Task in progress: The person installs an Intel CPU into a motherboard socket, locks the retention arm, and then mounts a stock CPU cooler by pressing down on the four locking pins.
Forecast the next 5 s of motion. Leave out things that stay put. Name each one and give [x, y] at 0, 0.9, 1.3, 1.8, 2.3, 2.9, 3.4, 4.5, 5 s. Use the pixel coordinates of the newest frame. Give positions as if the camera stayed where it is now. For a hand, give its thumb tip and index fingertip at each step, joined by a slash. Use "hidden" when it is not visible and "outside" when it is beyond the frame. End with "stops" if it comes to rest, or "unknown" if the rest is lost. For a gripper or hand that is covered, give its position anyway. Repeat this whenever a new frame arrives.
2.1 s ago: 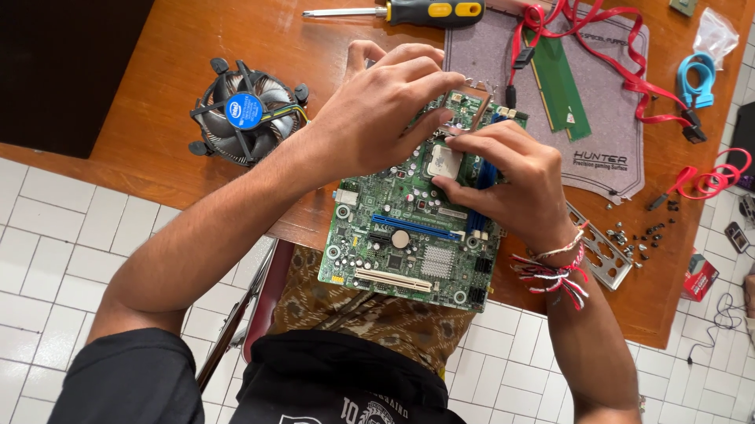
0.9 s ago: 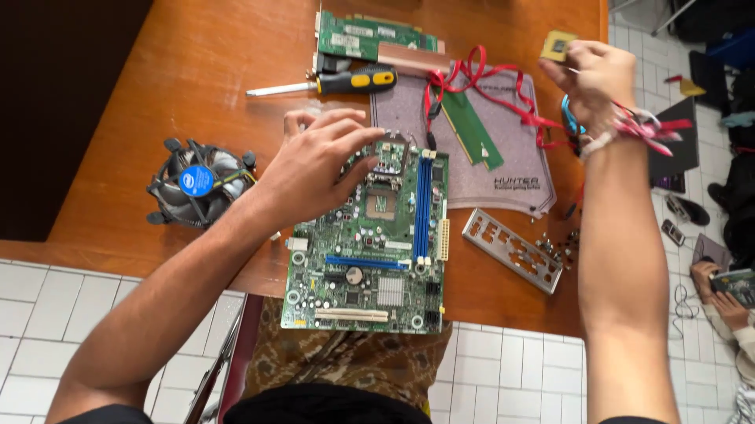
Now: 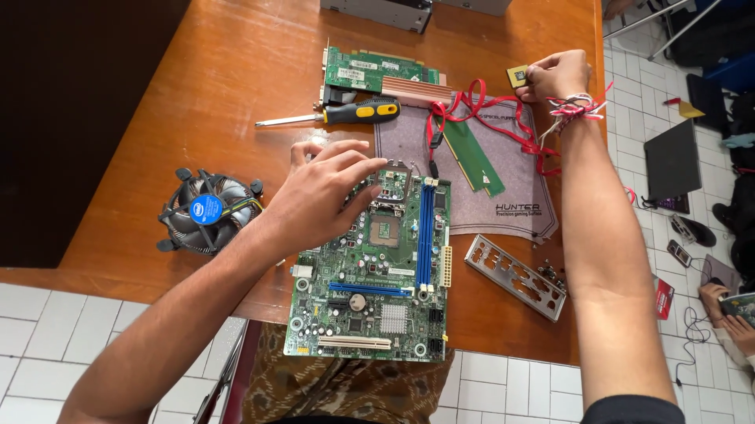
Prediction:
square CPU chip: hidden hidden [545, 82] [549, 86] [485, 165] [416, 211] [414, 219] [414, 218] [406, 218]
left hand: [380, 190]/[385, 168] [379, 190]/[385, 166] [379, 190]/[385, 165] [378, 191]/[383, 165] [384, 193]/[394, 159] [408, 224]/[408, 188] [406, 228]/[408, 200] [400, 228]/[427, 213] [394, 222]/[430, 213]
right hand: [526, 70]/[525, 76] [520, 59]/[537, 47] [546, 82]/[541, 72] [542, 95]/[550, 81] [505, 167]/[498, 125] [443, 207]/[419, 170] [439, 214]/[417, 181] [414, 241]/[452, 210] [402, 232]/[425, 198]

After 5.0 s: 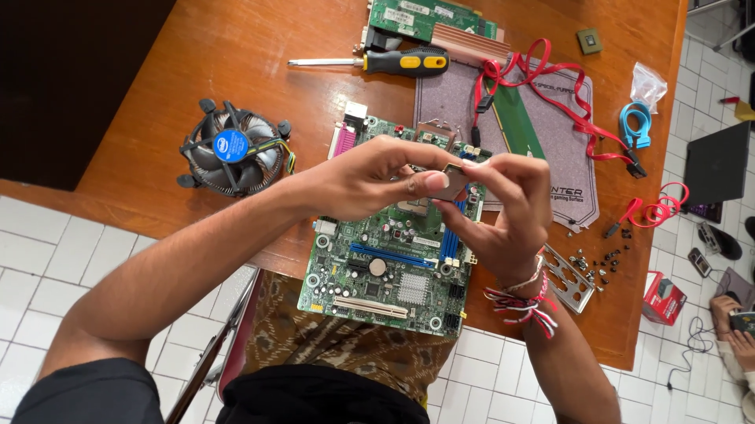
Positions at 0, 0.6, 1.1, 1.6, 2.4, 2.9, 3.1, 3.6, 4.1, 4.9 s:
square CPU chip: [449, 183] [418, 189] [416, 194] stops
metal CPU socket load plate: [435, 135] [427, 147] stops
left hand: [441, 183]/[478, 180] [431, 130]/[435, 123] [426, 126]/[429, 128] [426, 128]/[427, 128] [426, 127]/[426, 126] [427, 127]/[427, 125] [428, 129]/[426, 125] [429, 131]/[428, 126] [428, 129]/[428, 125] [420, 129]/[434, 115]
right hand: [440, 198]/[472, 163] [414, 206]/[425, 173] [415, 214]/[420, 179] [414, 213]/[417, 181] [411, 214]/[414, 180] [411, 214]/[414, 178] [412, 214]/[414, 178] [411, 215]/[415, 178] [414, 214]/[415, 178] [414, 228]/[414, 202]

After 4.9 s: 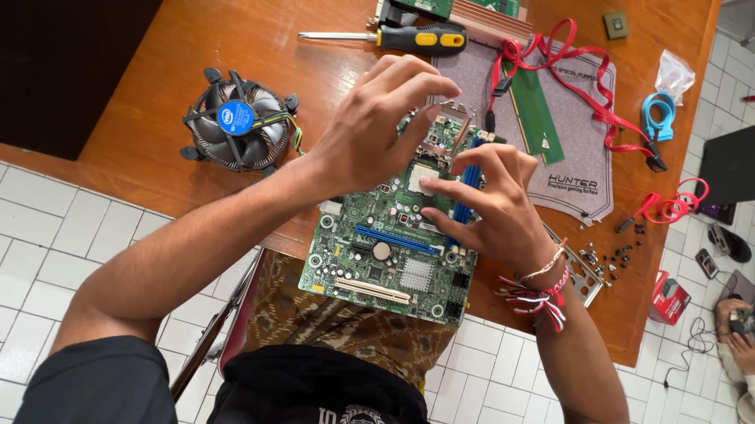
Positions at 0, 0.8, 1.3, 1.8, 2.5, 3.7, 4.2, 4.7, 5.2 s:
metal CPU socket load plate: [447, 128] [444, 131] [446, 133] [445, 136] [446, 137] [439, 143] [444, 141] [443, 142] [439, 155]
left hand: [436, 108]/[452, 93] [427, 123]/[452, 102] [428, 123]/[453, 104] [425, 125]/[455, 112] [427, 124]/[455, 118] [423, 131]/[444, 125] [426, 128]/[449, 120] [426, 129]/[444, 126] [424, 142]/[442, 142]
right hand: [423, 213]/[424, 186] [425, 204]/[422, 182] [426, 203]/[420, 178] [426, 205]/[428, 176] [429, 204]/[418, 188] [479, 170]/[476, 159] [466, 193]/[428, 182] [471, 195]/[432, 177] [477, 160]/[476, 147]

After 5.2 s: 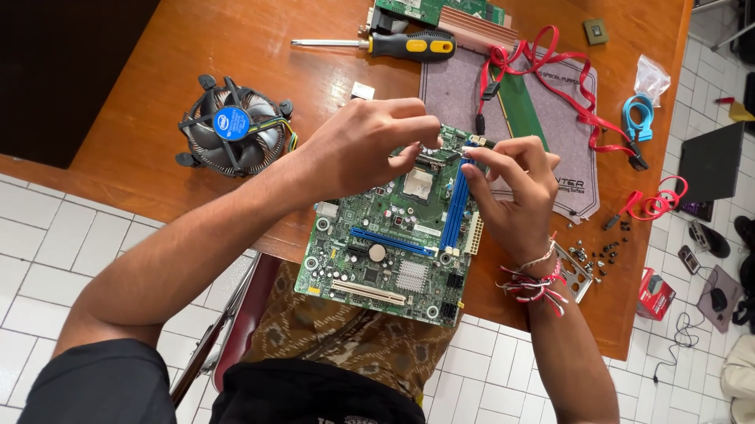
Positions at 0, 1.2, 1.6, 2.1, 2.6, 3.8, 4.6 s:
metal CPU socket load plate: [432, 157] [422, 184] stops
thin metal socket retention arm: [454, 153] [455, 145] [455, 142] [455, 155] [449, 176] [439, 192] [438, 192]
left hand: [416, 145]/[434, 144] [394, 202]/[401, 208] [396, 201]/[401, 204] [387, 203]/[397, 209] [392, 208]/[398, 212] [396, 198]/[397, 206] [391, 199]/[400, 209]
right hand: [468, 161]/[467, 149] [467, 131]/[467, 123] [466, 132]/[469, 122] [463, 151]/[469, 146] [455, 184]/[455, 177] [440, 208]/[447, 224] [443, 220]/[440, 223]

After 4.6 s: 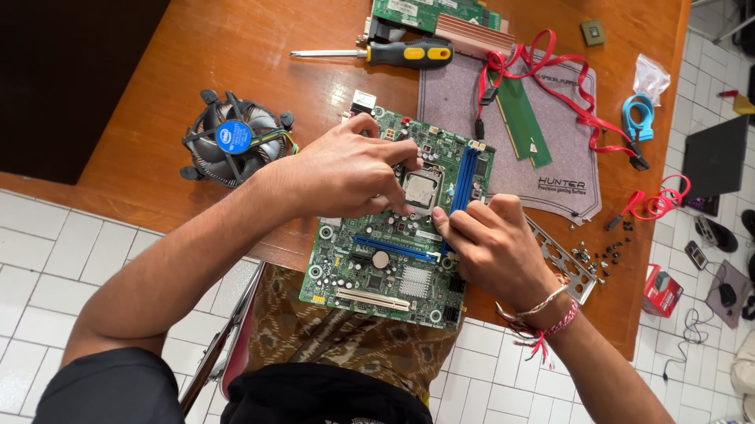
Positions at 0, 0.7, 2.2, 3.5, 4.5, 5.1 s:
left hand: [392, 205]/[401, 215] [380, 208]/[402, 217] [384, 206]/[406, 216] [411, 155]/[409, 123] [405, 169]/[406, 135] [406, 169]/[404, 135]
right hand: [444, 225]/[442, 228] [484, 242]/[442, 217] [505, 192]/[467, 177] [492, 139]/[485, 136] [506, 149]/[475, 136] [506, 156]/[476, 136]

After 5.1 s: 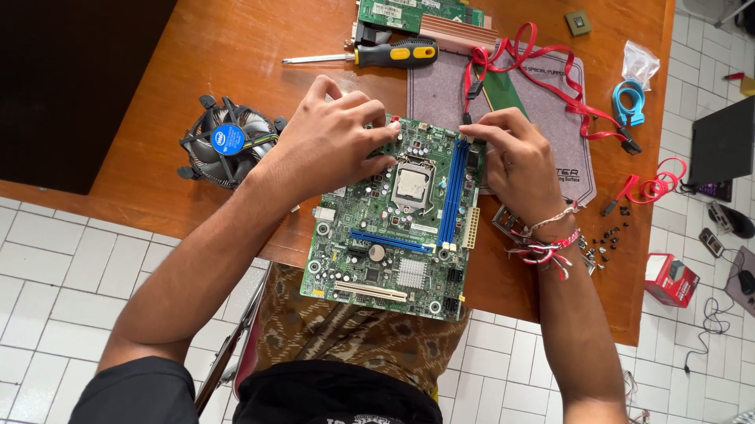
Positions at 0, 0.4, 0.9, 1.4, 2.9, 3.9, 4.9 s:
Intel CPU cooler with blue label: [229, 141] [229, 141] [229, 141] [229, 141] [229, 141] [394, 142] [430, 145]
left hand: [397, 164]/[392, 133] [396, 164]/[393, 132] [395, 163]/[392, 132] [395, 163]/[392, 132] [226, 217]/[226, 78] [366, 198]/[421, 82] [403, 196]/[440, 96]
right hand: [494, 147]/[463, 129] [513, 149]/[474, 132] [510, 142]/[472, 137] [508, 142]/[471, 138] [458, 141]/[467, 134] [491, 157]/[476, 133] [479, 162]/[483, 137]

